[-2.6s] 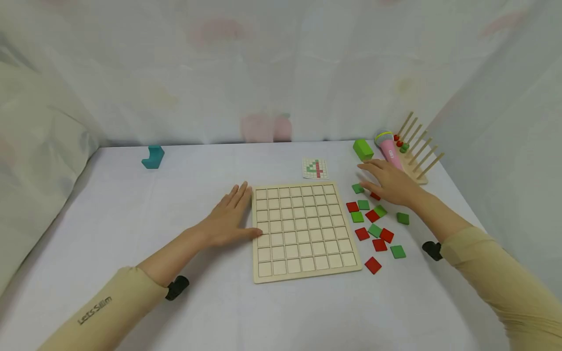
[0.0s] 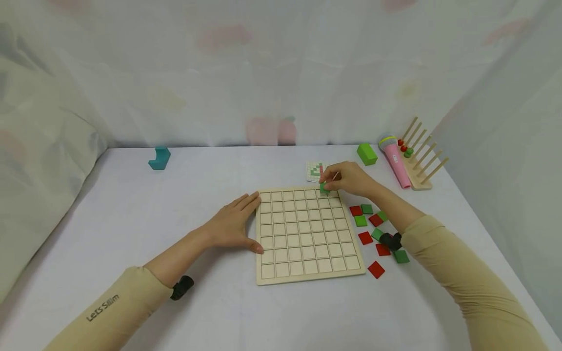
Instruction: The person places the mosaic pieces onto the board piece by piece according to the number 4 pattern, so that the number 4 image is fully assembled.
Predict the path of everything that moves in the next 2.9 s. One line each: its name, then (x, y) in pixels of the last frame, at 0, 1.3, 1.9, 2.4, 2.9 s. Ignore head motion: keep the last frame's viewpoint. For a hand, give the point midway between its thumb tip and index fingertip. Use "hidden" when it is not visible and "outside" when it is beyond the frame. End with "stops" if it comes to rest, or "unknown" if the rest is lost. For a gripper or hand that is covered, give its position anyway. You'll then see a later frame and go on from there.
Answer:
green square mosaic tile: (324, 189) (312, 194) stops
right hand: (317, 185) (304, 191) (304, 193) (305, 193) (315, 187)

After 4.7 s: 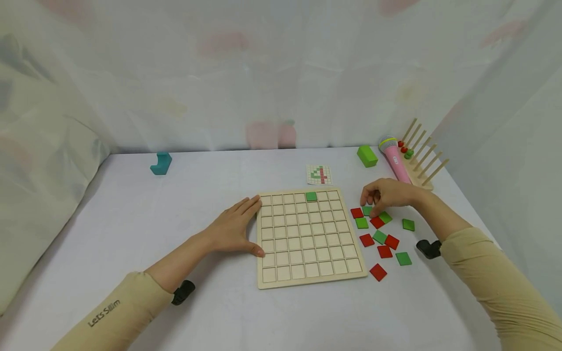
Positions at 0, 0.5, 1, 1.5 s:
right hand: (362, 213) (361, 212) (362, 211) (360, 201)

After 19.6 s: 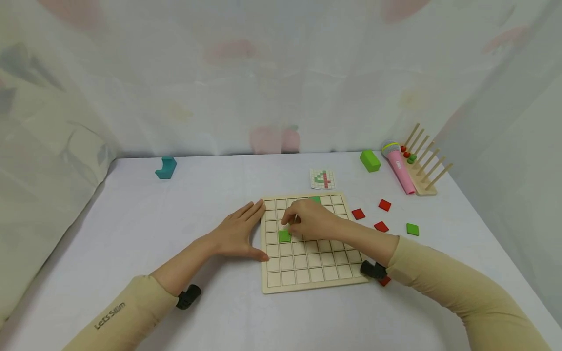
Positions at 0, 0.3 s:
right hand: (280, 229) (296, 215)

